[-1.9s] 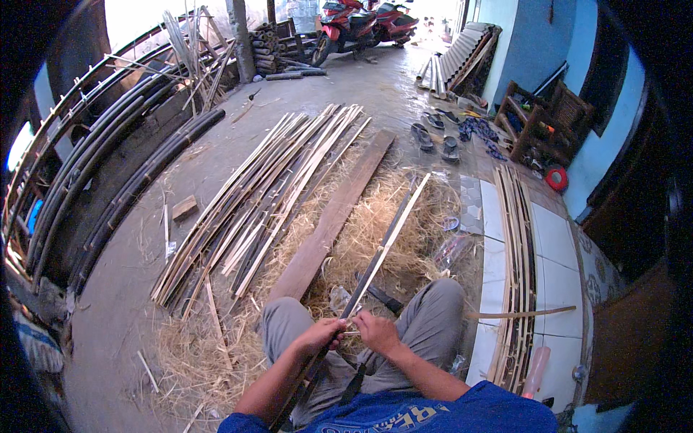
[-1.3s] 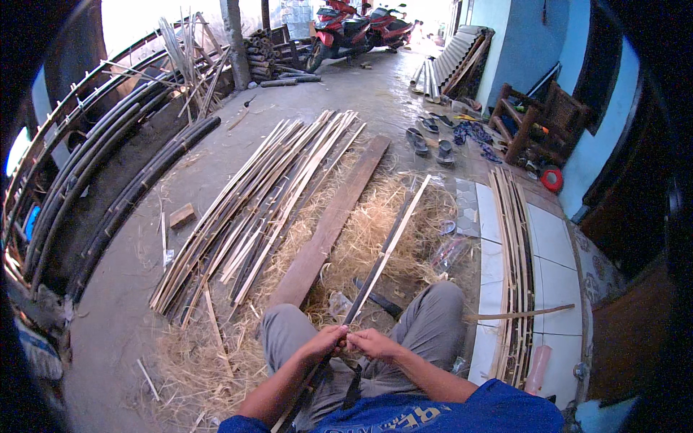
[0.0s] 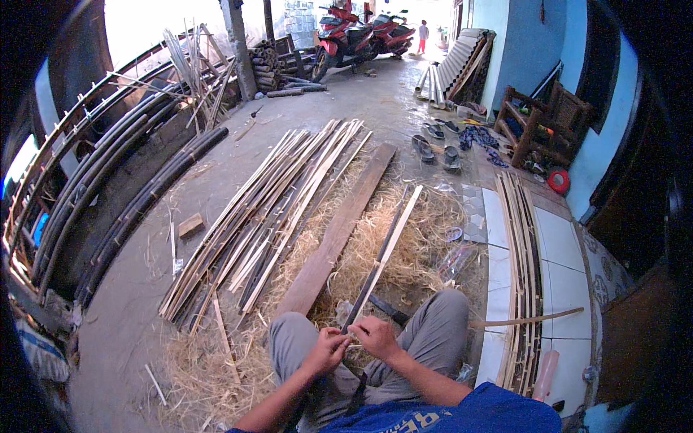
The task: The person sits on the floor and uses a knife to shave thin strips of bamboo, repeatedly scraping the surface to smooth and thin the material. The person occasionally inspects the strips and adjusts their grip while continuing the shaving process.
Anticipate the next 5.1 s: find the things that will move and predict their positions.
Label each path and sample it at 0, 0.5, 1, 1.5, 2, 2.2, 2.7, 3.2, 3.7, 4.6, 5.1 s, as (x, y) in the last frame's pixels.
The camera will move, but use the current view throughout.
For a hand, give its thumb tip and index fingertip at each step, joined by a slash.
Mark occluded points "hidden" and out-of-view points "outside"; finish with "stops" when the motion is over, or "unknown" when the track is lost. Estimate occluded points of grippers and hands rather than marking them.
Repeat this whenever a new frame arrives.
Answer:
bunch of split dark and pale bamboo strips: (363, 299) (364, 300) (365, 302) (370, 299) (371, 299) (373, 299) (371, 300) (373, 302) (371, 304) (375, 308) (370, 304)
left hand: (346, 344)/(347, 339) (348, 342)/(346, 338) (342, 334)/(342, 336) (370, 310)/(360, 305) (367, 306)/(362, 304) (370, 307)/(366, 304) (370, 306)/(367, 307) (369, 306)/(366, 306) (368, 305)/(367, 308) (371, 302)/(372, 309) (373, 314)/(362, 312)
right hand: (353, 328)/(355, 328) (355, 337)/(354, 337) (349, 342)/(350, 335) (361, 335)/(362, 332) (359, 340)/(362, 333) (358, 340)/(361, 334) (358, 338)/(360, 335) (360, 337)/(361, 333) (362, 335)/(363, 332) (363, 334)/(363, 329) (358, 343)/(358, 335)

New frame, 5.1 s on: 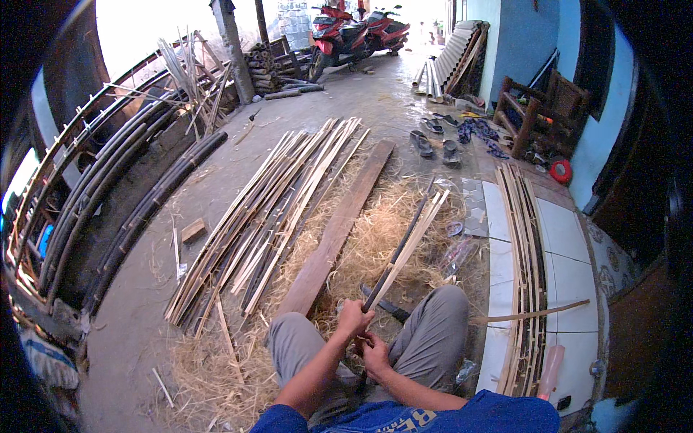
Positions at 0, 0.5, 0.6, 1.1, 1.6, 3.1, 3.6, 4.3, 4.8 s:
bunch of split dark and pale bamboo strips: (369, 303) (372, 303) (371, 303) (370, 305) (370, 304) (360, 323) (362, 294) (328, 272) (515, 338)
left hand: (373, 313)/(361, 311) (375, 308)/(366, 308) (375, 308)/(366, 309) (374, 308)/(367, 310) (368, 306)/(366, 316) (349, 332)/(342, 333) (323, 394)/(304, 373) (341, 250)/(350, 248) (344, 274)/(349, 268)
right hand: (359, 341)/(358, 334) (360, 339)/(360, 335) (360, 338)/(359, 334) (359, 342)/(357, 334) (359, 340)/(358, 335) (362, 313)/(373, 312) (368, 271)/(366, 276) (301, 327)/(329, 291) (512, 342)/(510, 331)

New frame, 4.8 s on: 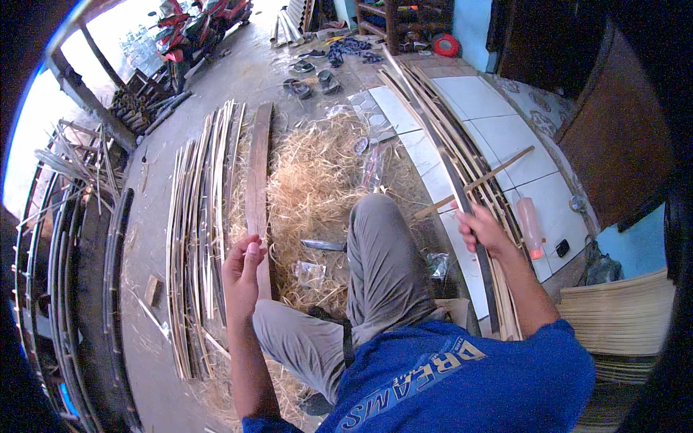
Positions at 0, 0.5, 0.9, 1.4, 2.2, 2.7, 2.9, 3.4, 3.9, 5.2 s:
bunch of split dark and pale bamboo strips: (468, 211) (484, 185) hidden hidden hidden hidden hidden hidden hidden hidden
black-handled knife: (329, 246) (329, 246) (329, 246) (329, 246) (329, 246) (299, 238) (287, 235) (288, 279) (295, 286) (289, 336)
long pale bamboo strip: hidden hidden hidden hidden hidden hidden hidden hidden (219, 229) (262, 275)
left hand: (252, 245)/(258, 237) (274, 244)/(275, 234) (220, 352)/(218, 344) outside (247, 427)/(239, 424) outside outside (227, 358)/(221, 358) (245, 317)/(236, 315) (277, 362)/(288, 370)
right hand: (460, 216)/(452, 207) (521, 250)/(527, 235) (409, 219)/(409, 200) (356, 270)/(348, 256) (376, 252)/(376, 238) (341, 235)/(343, 221) (307, 242)/(308, 228) (308, 289)/(303, 275) (314, 294)/(307, 278) (303, 317)/(294, 307)

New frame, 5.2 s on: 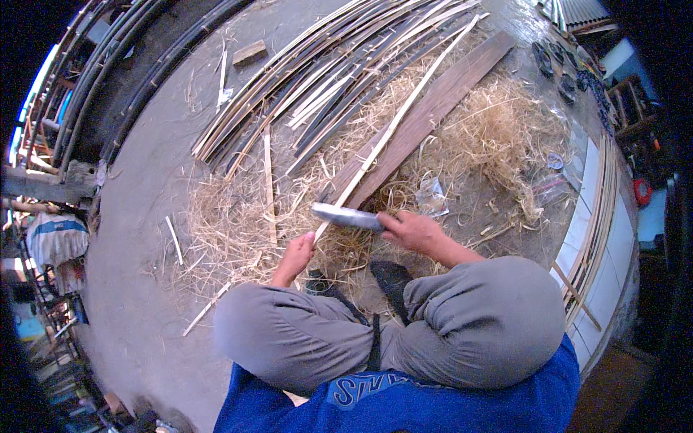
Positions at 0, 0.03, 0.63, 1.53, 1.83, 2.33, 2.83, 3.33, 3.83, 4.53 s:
black-handled knife: (355, 219) (367, 199) (383, 188) (412, 172) (409, 175) (406, 173) (363, 189) (369, 183) hidden hidden
long pale bamboo strip: (384, 140) (391, 138) (395, 135) (387, 126) stops
long pale bamboo strip: hidden hidden hidden (374, 45) (388, 75) (415, 119) (408, 139) (410, 133) stops
left hand: (317, 229)/(317, 245) (316, 230)/(317, 245) (325, 234)/(317, 236) (270, 120)/(261, 123) (279, 149)/(274, 144) (330, 186)/(324, 194) (409, 139)/(399, 142) (419, 123)/(416, 130) (429, 125)/(419, 125) (422, 123)/(420, 126)
right hand: (398, 225)/(398, 206) (397, 224)/(399, 207) (411, 211)/(410, 191) (418, 198)/(424, 187) (416, 202)/(422, 192) (407, 208)/(406, 198) (385, 234)/(381, 225) (392, 223)/(395, 218) (379, 282)/(373, 274) (392, 219)/(391, 213)

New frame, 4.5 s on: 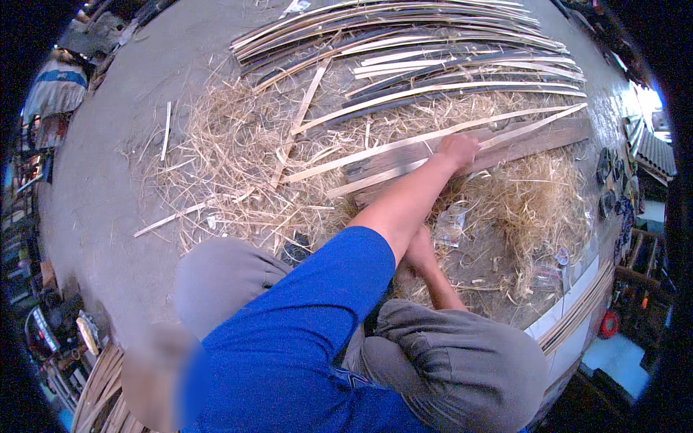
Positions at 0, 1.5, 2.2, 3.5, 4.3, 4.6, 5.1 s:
black-handled knife: hidden (417, 196) (406, 188) (527, 178) (381, 200) (403, 192) (383, 195)
long pale bamboo strip: (460, 152) (455, 156) (464, 156) (489, 147) (464, 160) (463, 162) (449, 163)
left hand: (477, 149)/(472, 149) (346, 163)/(336, 157) (342, 187)/(335, 201) (294, 202)/(288, 205) (332, 200)/(326, 212) (322, 199)/(313, 215) (311, 209)/(301, 208)
right hand: (400, 223)/(401, 214) (409, 237)/(426, 218) (417, 225)/(422, 214) (516, 198)/(520, 199) (419, 219)/(428, 211) (434, 217)/(438, 206) (428, 219)/(437, 211)

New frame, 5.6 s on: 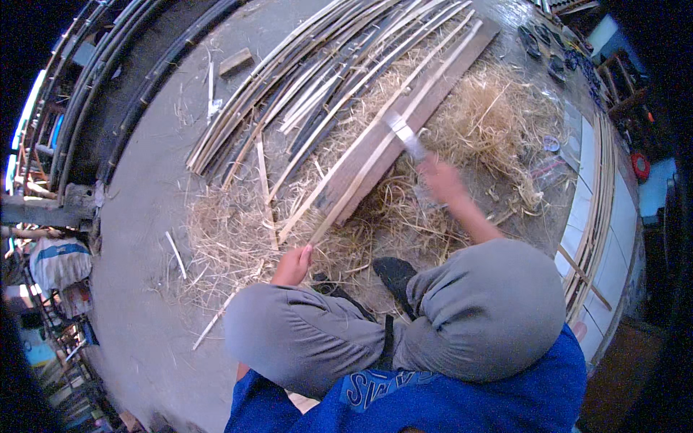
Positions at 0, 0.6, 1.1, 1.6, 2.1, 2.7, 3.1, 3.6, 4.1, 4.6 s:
black-handled knife: (408, 139) (361, 204) (412, 140) (425, 133) (399, 164) (389, 165) (359, 205) (449, 116) (441, 122) (356, 205)
long pale bamboo strip: (384, 144) (391, 140) (374, 161) (365, 166) (361, 177) (368, 161) (371, 162) (366, 189) (351, 197) (365, 177)
left hand: (311, 246)/(310, 261) (320, 239)/(316, 256) (290, 272)/(291, 286) (301, 257)/(303, 269) (279, 240)/(283, 246) (314, 244)/(319, 256) (313, 238)/(318, 255) (294, 271)/(292, 277) (299, 261)/(296, 267) (315, 236)/(315, 250)
right hand: (422, 168)/(425, 166) (398, 203)/(399, 192) (430, 163)/(432, 157) (435, 151)/(438, 143) (414, 183)/(417, 174) (404, 187)/(406, 177) (396, 201)/(395, 188) (458, 140)/(463, 141) (445, 147)/(448, 147) (392, 205)/(391, 192)

